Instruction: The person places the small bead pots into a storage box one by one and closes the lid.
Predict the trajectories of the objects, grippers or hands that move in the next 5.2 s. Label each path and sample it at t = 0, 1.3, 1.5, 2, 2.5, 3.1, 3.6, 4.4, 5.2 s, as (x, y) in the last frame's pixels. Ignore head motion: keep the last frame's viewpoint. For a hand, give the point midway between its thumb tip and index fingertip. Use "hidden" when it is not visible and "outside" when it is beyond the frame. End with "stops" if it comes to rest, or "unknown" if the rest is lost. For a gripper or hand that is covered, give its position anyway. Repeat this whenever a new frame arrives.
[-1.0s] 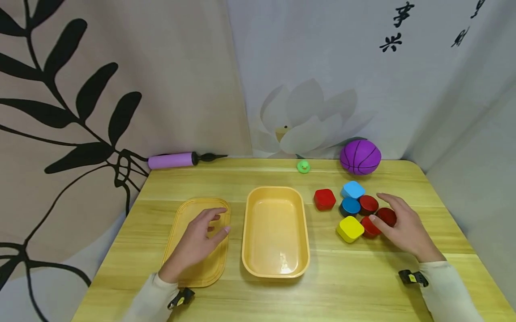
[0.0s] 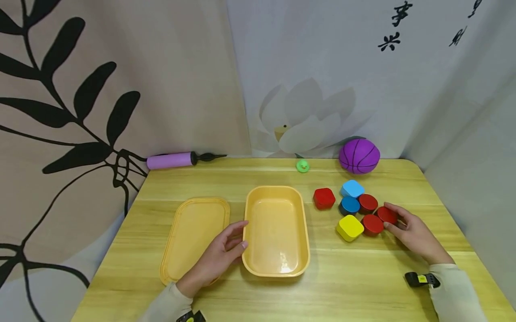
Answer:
round red bead pot: (386, 216) (363, 206) (350, 208) (312, 218) (277, 236) (259, 259) stops
right hand: (378, 212) (357, 203) (343, 205) (306, 216) (269, 235) (251, 259) (250, 259) (298, 215) (363, 209)

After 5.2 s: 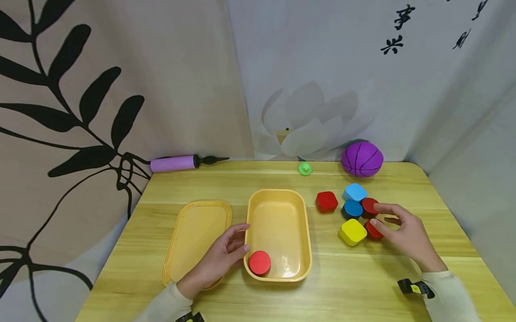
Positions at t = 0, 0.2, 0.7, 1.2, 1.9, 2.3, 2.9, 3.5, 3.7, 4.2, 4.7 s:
round red bead pot: (375, 230) (375, 230) (375, 229) (378, 226) (354, 211) (325, 212) (293, 235) (280, 257) (281, 260) stops
right hand: (366, 213) (370, 219) (367, 226) (371, 223) (347, 208) (319, 211) (286, 234) (274, 260) (275, 263) (273, 258) (290, 228)

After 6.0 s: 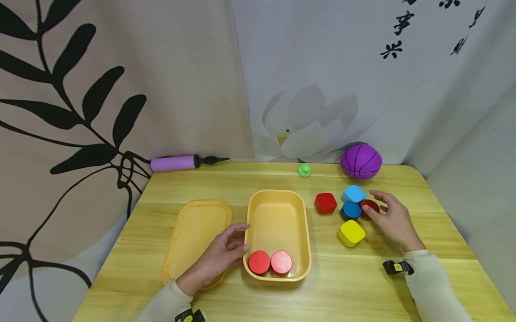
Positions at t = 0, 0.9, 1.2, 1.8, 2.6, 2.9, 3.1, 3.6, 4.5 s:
round red bead pot: (368, 209) (370, 207) (373, 204) (345, 201) (286, 217) (270, 227) (265, 232) (259, 240) (259, 239)
right hand: (362, 198) (364, 202) (367, 200) (339, 197) (280, 215) (264, 225) (258, 230) (252, 238) (288, 213)

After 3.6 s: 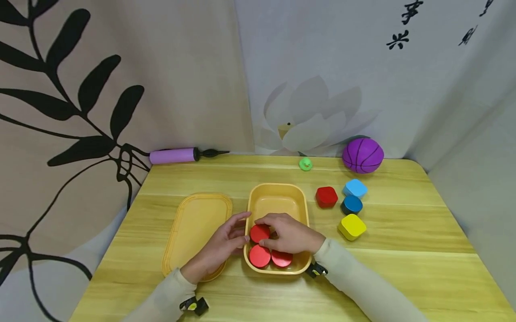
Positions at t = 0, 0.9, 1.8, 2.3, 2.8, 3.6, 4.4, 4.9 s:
square yellow bead pot: (352, 227) (352, 227) (352, 227) (361, 223) (361, 225) (334, 212) (291, 221) (282, 234)
right hand: (253, 233) (289, 208) (338, 217) (347, 218) (351, 222) (326, 212) (281, 221) (271, 234)

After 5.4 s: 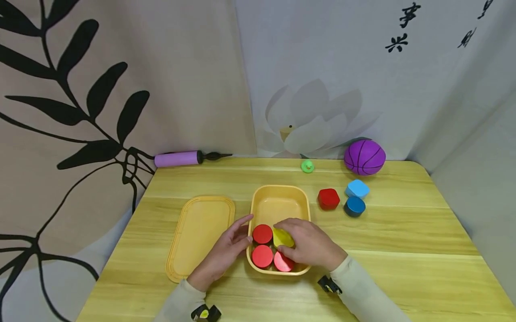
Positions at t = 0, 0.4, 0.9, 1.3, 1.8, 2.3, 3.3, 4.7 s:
round dark blue bead pot: (355, 206) (355, 206) (355, 206) (355, 206) (355, 206) (355, 206) (336, 194) (271, 214)
right hand: (271, 237) (275, 229) (312, 199) (341, 194) (350, 198) (348, 202) (329, 191) (264, 215)

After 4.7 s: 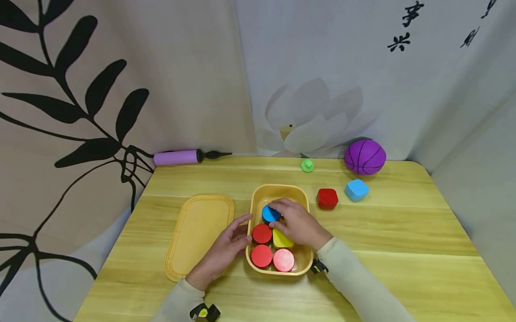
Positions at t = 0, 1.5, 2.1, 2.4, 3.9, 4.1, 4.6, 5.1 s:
square red bead pot: (327, 199) (327, 199) (327, 199) (327, 199) (316, 191) (307, 193) (288, 207) (281, 215)
right hand: (264, 214) (281, 202) (316, 186) (320, 190) (309, 189) (300, 192) (280, 205) (273, 215)

